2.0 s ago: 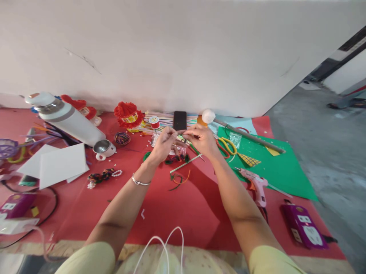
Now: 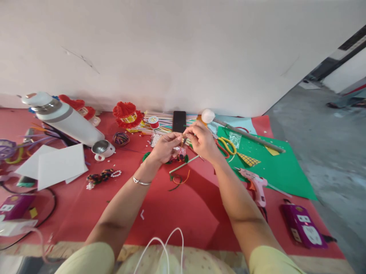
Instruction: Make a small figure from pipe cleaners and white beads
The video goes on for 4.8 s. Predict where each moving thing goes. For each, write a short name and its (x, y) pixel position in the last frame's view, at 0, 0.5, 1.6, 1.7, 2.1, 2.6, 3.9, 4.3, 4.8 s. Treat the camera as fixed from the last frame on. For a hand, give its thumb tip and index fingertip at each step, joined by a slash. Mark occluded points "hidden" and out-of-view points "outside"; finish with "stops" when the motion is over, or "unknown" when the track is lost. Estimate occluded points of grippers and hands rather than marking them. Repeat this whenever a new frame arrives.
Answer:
long silver needle: hidden hidden (166, 137) (165, 137) (161, 135) (167, 132) (175, 135) (183, 129) (194, 121)
left hand: (184, 138)/(183, 137) (186, 139)/(185, 141) (179, 133)/(180, 133) (178, 133)/(180, 134) (177, 133)/(178, 134) (180, 135)/(182, 137) (185, 143)/(182, 144) (184, 141)/(184, 142) (178, 159)/(181, 152)
right hand: (187, 133)/(184, 137) (186, 132)/(185, 135) (189, 134)/(186, 128) (189, 134)/(187, 129) (187, 135)/(184, 134) (186, 132)/(184, 127) (184, 140)/(174, 140) (193, 138)/(186, 139) (194, 127)/(193, 128)

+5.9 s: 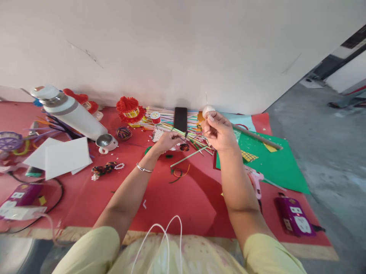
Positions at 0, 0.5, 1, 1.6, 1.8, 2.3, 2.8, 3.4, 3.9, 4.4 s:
dark multicolored pipe cleaner figure: (184, 147) (187, 145) (181, 134) (178, 128) (179, 125) (181, 125) (175, 126) (178, 129) (179, 129) (181, 130)
long silver needle: (206, 101) (219, 96) (226, 93) (188, 118) (189, 116) (190, 115) (184, 120) (182, 121) (185, 119) hidden
thin black ribbon: (186, 135) (200, 137) (200, 131) (187, 138) stops
left hand: (184, 139)/(185, 140) (188, 133)/(190, 144) (177, 133)/(187, 131) (177, 131)/(183, 125) (179, 131)/(182, 124) (176, 128)/(184, 122) (180, 130)/(180, 124) (182, 134)/(180, 127) stops
right hand: (209, 116)/(205, 118) (214, 115)/(210, 116) (222, 108)/(219, 105) (186, 129)/(184, 127) (186, 128)/(184, 125) (191, 127)/(185, 123) (183, 131)/(181, 125) (184, 132)/(182, 129) (185, 129)/(183, 128) (183, 134)/(183, 133)

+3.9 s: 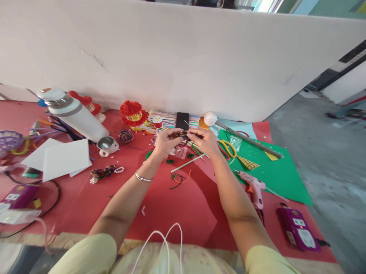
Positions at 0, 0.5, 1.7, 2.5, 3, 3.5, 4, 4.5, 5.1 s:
dark multicolored pipe cleaner figure: (185, 136) (185, 137) (184, 136) (182, 133) (183, 133) (184, 134) (185, 134) (179, 129) (168, 131)
long silver needle: (188, 125) hidden (187, 126) (186, 125) (188, 121) (188, 123) (187, 123) (197, 122) (187, 129)
left hand: (185, 139)/(183, 132) (185, 140)/(184, 133) (182, 136)/(180, 133) (180, 134)/(178, 129) (180, 133)/(176, 131) (182, 135)/(178, 133) (182, 135)/(184, 127) (175, 131)/(178, 123) (166, 131)/(168, 127)
right hand: (187, 135)/(185, 133) (185, 140)/(186, 138) (188, 135)/(186, 134) (186, 136)/(184, 130) (188, 135)/(185, 128) (191, 131)/(187, 129) (191, 131)/(188, 131) (199, 129)/(192, 121) (199, 131)/(191, 129)

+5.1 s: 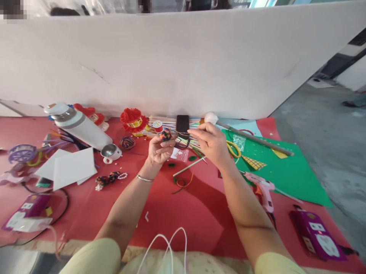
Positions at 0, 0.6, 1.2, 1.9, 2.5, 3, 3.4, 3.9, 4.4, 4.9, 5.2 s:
dark multicolored pipe cleaner figure: (166, 135) (166, 134) (173, 134) (179, 141) (177, 137) stops
long silver needle: (183, 132) (183, 133) (179, 132) (183, 128) (178, 140) (183, 138) (185, 140) stops
left hand: (163, 136)/(166, 132) (164, 135)/(166, 127) (171, 135)/(170, 128) (177, 142)/(174, 135) (174, 138)/(173, 130) (173, 138)/(175, 128) (171, 138)/(175, 128) (173, 138)/(176, 129) (170, 135)/(174, 129) stops
right hand: (196, 134)/(187, 132) (194, 138)/(187, 137) (186, 141)/(183, 141) (187, 141)/(186, 142) (184, 143)/(177, 141) (190, 141)/(183, 140) (192, 145)/(187, 147) (191, 145)/(187, 149) (187, 144)/(183, 147) (187, 143)/(182, 143) (187, 142)/(182, 143)

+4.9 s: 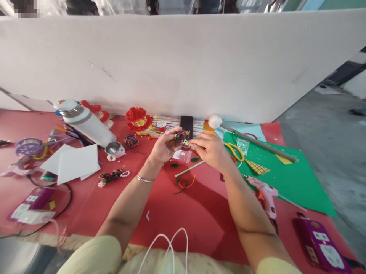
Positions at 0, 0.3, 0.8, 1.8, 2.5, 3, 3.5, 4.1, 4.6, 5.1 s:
dark multicolored pipe cleaner figure: (180, 136) (181, 137) (181, 137) (181, 137) (190, 140) (188, 143) (188, 144) (190, 140) (186, 135) (180, 131)
thin black ribbon: (186, 147) (186, 147) (185, 148) (186, 147) hidden hidden (201, 143) hidden hidden (180, 145)
left hand: (174, 135)/(180, 129) (175, 136)/(181, 130) (176, 137)/(181, 130) (175, 136)/(181, 129) (186, 142)/(189, 135) (186, 142)/(189, 136) (186, 144)/(191, 139) (189, 141)/(190, 134) (183, 137)/(182, 130) (177, 133)/(174, 125)
right hand: (192, 144)/(187, 144) (192, 144)/(187, 144) (191, 145)/(186, 146) (196, 141)/(189, 141) (188, 142)/(186, 134) (194, 138)/(194, 141) (209, 126)/(215, 113) (181, 153)/(176, 156) (185, 146)/(181, 146) (184, 145)/(176, 141)

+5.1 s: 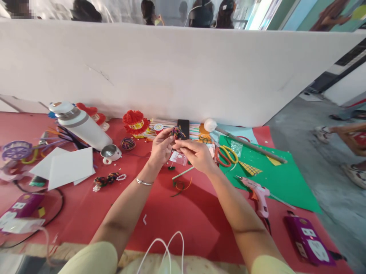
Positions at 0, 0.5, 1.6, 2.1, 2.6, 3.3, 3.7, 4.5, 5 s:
dark multicolored pipe cleaner figure: (177, 134) (176, 133) (169, 130) (157, 126) (156, 128) (165, 129) (183, 138) (183, 141) (183, 143)
long silver needle: hidden hidden (173, 146) (173, 150) (215, 165) (203, 162) hidden hidden hidden
thin black ribbon: (177, 148) (176, 149) (181, 147) (177, 145) (176, 149) (175, 149) (187, 148) (185, 149) (185, 150)
left hand: (175, 136)/(172, 129) (174, 136)/(171, 129) (169, 135)/(165, 127) (158, 129)/(152, 123) (158, 131)/(153, 126) (166, 132)/(162, 126) (181, 141)/(178, 133) (183, 144)/(180, 138) (182, 143)/(182, 140)
right hand: (181, 148)/(174, 144) (181, 146)/(177, 144) (177, 166)/(181, 172) (184, 164)/(178, 165) (195, 158)/(191, 161) (196, 150)/(191, 154) (187, 139)/(187, 136) (185, 141)/(183, 138) (186, 141)/(183, 140)

